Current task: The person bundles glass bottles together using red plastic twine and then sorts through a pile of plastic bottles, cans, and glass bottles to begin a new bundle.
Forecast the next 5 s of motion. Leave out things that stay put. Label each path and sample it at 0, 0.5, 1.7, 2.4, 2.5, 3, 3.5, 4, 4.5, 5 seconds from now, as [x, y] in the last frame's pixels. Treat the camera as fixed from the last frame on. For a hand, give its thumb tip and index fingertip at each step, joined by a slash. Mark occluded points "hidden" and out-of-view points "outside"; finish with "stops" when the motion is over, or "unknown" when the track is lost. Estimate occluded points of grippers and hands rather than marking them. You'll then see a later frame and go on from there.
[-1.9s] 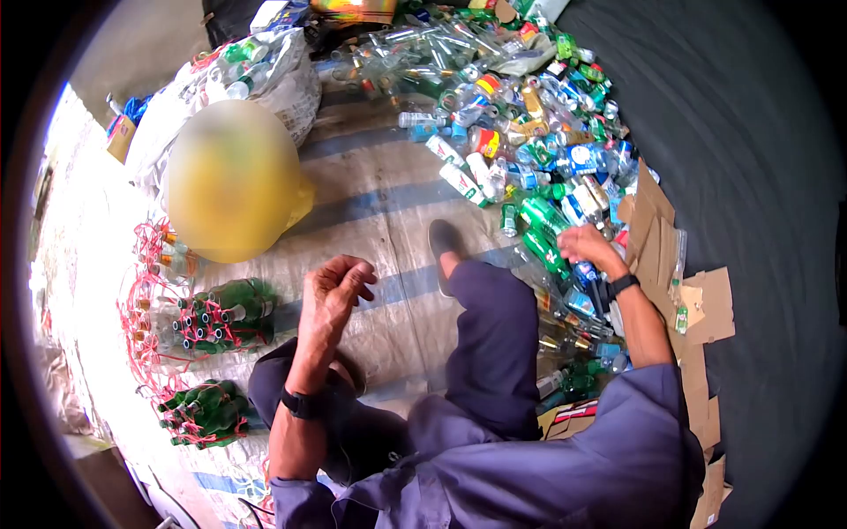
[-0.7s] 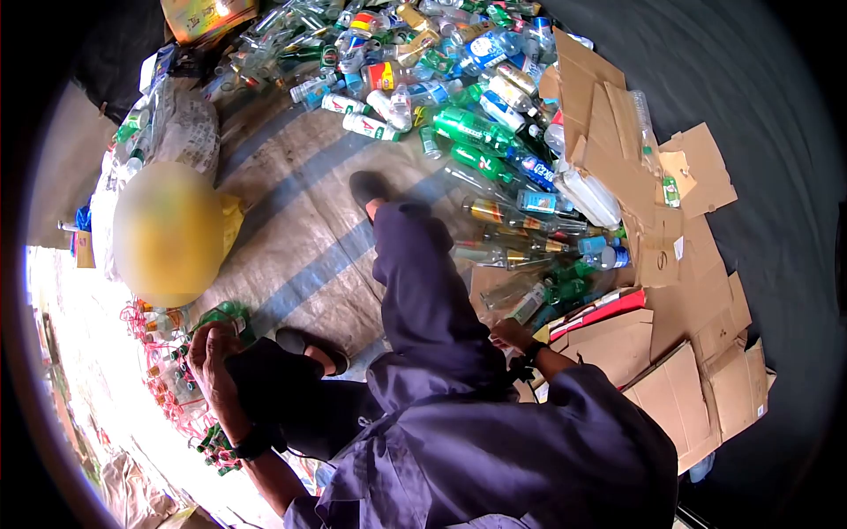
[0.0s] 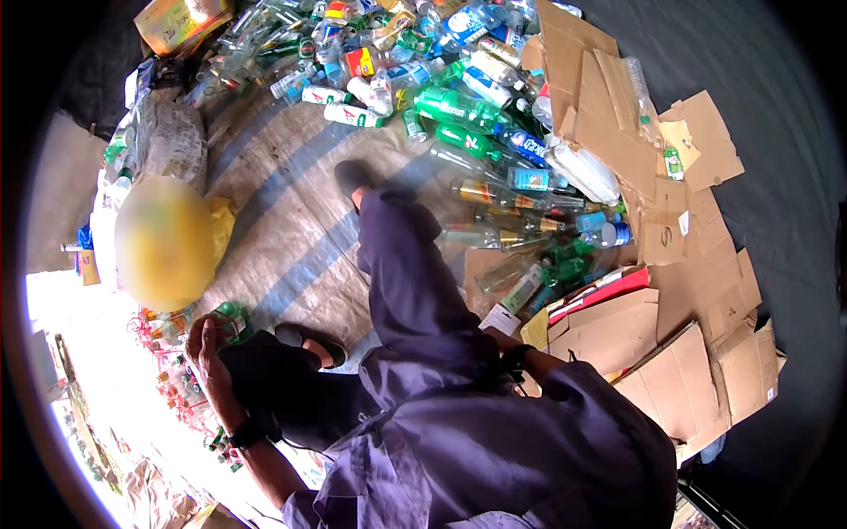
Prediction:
clear glass bottle: [471, 235] [471, 235] [471, 235] [471, 235] [484, 238] [426, 210] [354, 178] [311, 202] [314, 202] [318, 203]
left hand: [206, 316]/[215, 314] [211, 299]/[220, 298] [264, 228]/[273, 235] [259, 243]/[270, 245] [257, 244]/[267, 247] [234, 254]/[246, 255] [263, 240]/[265, 235] [223, 240]/[225, 236] [227, 238]/[233, 238] [238, 237]/[241, 233]
right hand: [473, 339]/[474, 345] [487, 286]/[491, 291] [515, 229]/[512, 233] [500, 234]/[506, 241] [491, 226]/[497, 232] [443, 201]/[457, 202] [343, 170]/[357, 163] [296, 202]/[308, 192] [308, 203]/[314, 185] [465, 215]/[467, 220]

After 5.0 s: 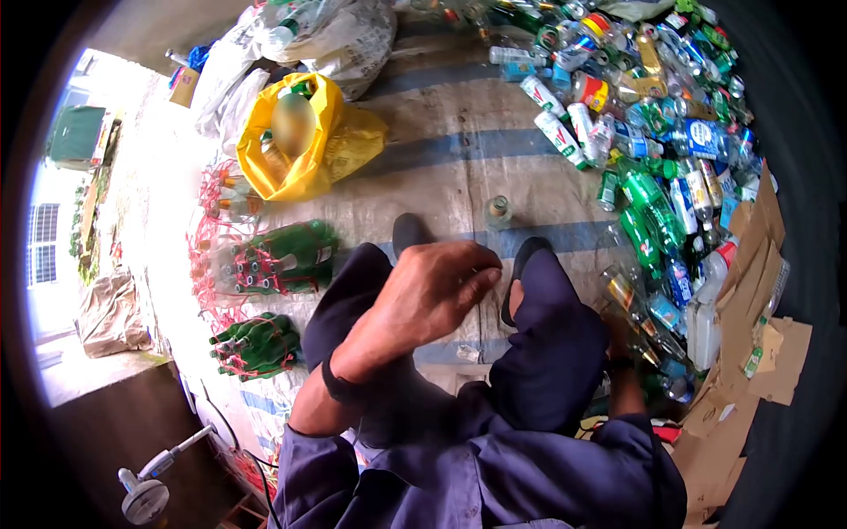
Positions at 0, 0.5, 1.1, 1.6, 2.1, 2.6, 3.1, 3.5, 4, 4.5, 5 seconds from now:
clear glass bottle with orange-gold label: [625, 295] [625, 295] [625, 298] [623, 293] [611, 275] [554, 218] [528, 210] [533, 212] [528, 209] [534, 211] [528, 207]
left hand: [490, 273]/[491, 265] [513, 267]/[512, 266] [516, 265]/[517, 265] [511, 268]/[507, 266] [493, 274]/[489, 266] [479, 274]/[474, 265] [476, 278]/[477, 268] [479, 281]/[479, 270] [479, 278]/[479, 267] [483, 279]/[480, 271] [487, 282]/[479, 273]
right hand: [603, 307]/[602, 312] [637, 333]/[631, 332] [660, 332]/[654, 337] [654, 325]/[647, 327] [634, 274]/[645, 278] [562, 216]/[576, 209] [528, 210]/[538, 194] [532, 214]/[537, 201] [529, 211]/[534, 199] [533, 219]/[546, 194] [530, 211]/[532, 196]

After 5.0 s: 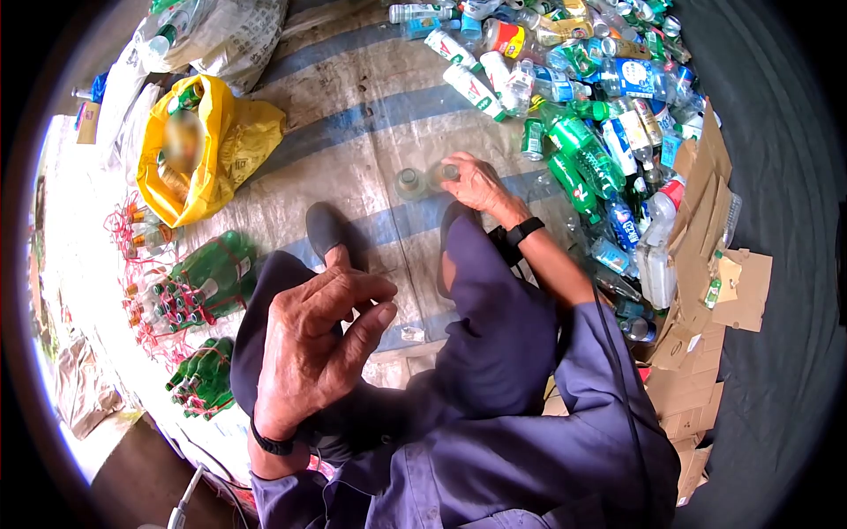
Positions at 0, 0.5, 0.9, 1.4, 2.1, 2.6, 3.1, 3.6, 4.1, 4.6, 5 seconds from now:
clear glass bottle: hidden hidden hidden [550, 198] [553, 209] [546, 211] [534, 217] [534, 213] [471, 233] [434, 237] [427, 235]
left hand: [392, 307]/[383, 293] [389, 312]/[383, 297] [395, 314]/[390, 292] [397, 315]/[392, 295] [402, 303]/[403, 280] [399, 305]/[401, 281] [401, 303]/[400, 282] [387, 296]/[382, 283] [407, 275]/[402, 261] [434, 247]/[432, 223] [430, 244]/[431, 221]
right hand: [446, 179]/[447, 161] [447, 180]/[442, 158] [448, 183]/[461, 150] [540, 212]/[555, 200] [561, 248]/[564, 247] [544, 249]/[549, 251] [520, 246]/[528, 252] [543, 231]/[548, 241] [493, 233]/[507, 224] [441, 240]/[453, 229] [437, 237]/[438, 226]

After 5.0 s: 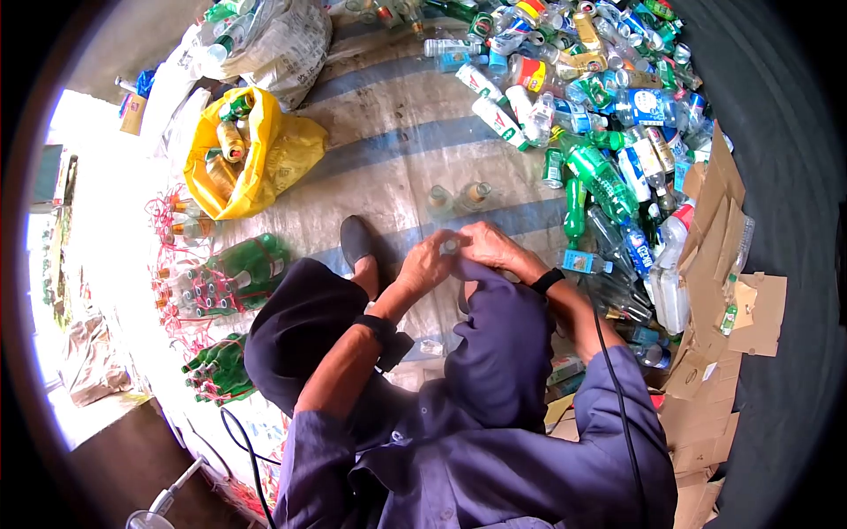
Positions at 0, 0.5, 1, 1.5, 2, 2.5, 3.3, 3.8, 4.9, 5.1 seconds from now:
clear glass bottle: [450, 246] [438, 246] [416, 217] [409, 208] stops
clear glass bottle with gold label: [591, 297] [591, 297] [591, 297] [591, 297] [591, 297] [585, 301] [589, 307] [585, 306] [472, 264] [470, 266]
left hand: [452, 254]/[454, 233] [435, 249]/[432, 233] [409, 219]/[406, 205] [409, 213]/[401, 193] [392, 225]/[394, 221] [377, 228]/[385, 224] [373, 236]/[368, 218] [375, 231]/[374, 225] [464, 268]/[468, 245] [464, 267]/[466, 249]
right hand: [459, 246]/[461, 238] [488, 244]/[483, 241] [521, 302]/[521, 305] [520, 315]/[522, 317] [585, 310]/[586, 316] [607, 303]/[620, 311] [611, 315]/[612, 322] [575, 276]/[586, 282] [467, 263]/[474, 250] [464, 267]/[463, 253]

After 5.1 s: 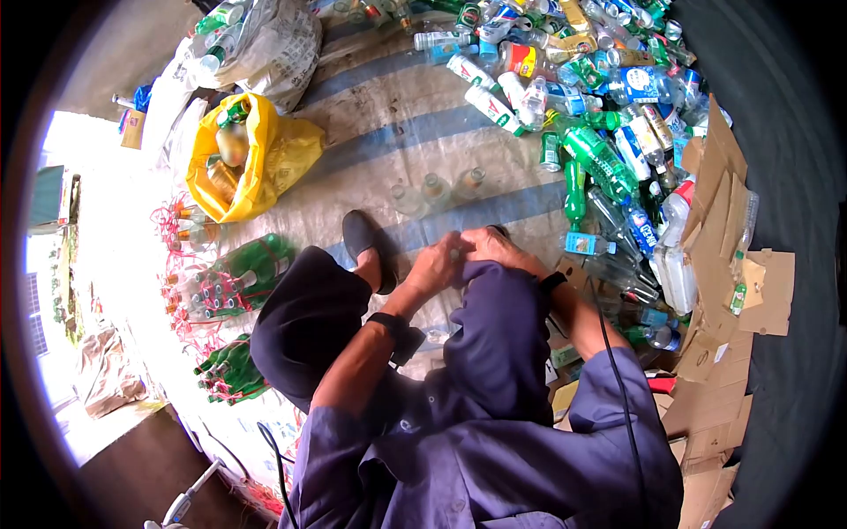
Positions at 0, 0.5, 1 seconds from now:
clear glass bottle with gold label: [462, 247] [415, 245] [413, 233]
left hand: [461, 252]/[462, 234] [422, 243]/[417, 234] [410, 235]/[404, 221]
right hand: [461, 252]/[460, 239] [527, 275]/[530, 275] [535, 322]/[533, 326]

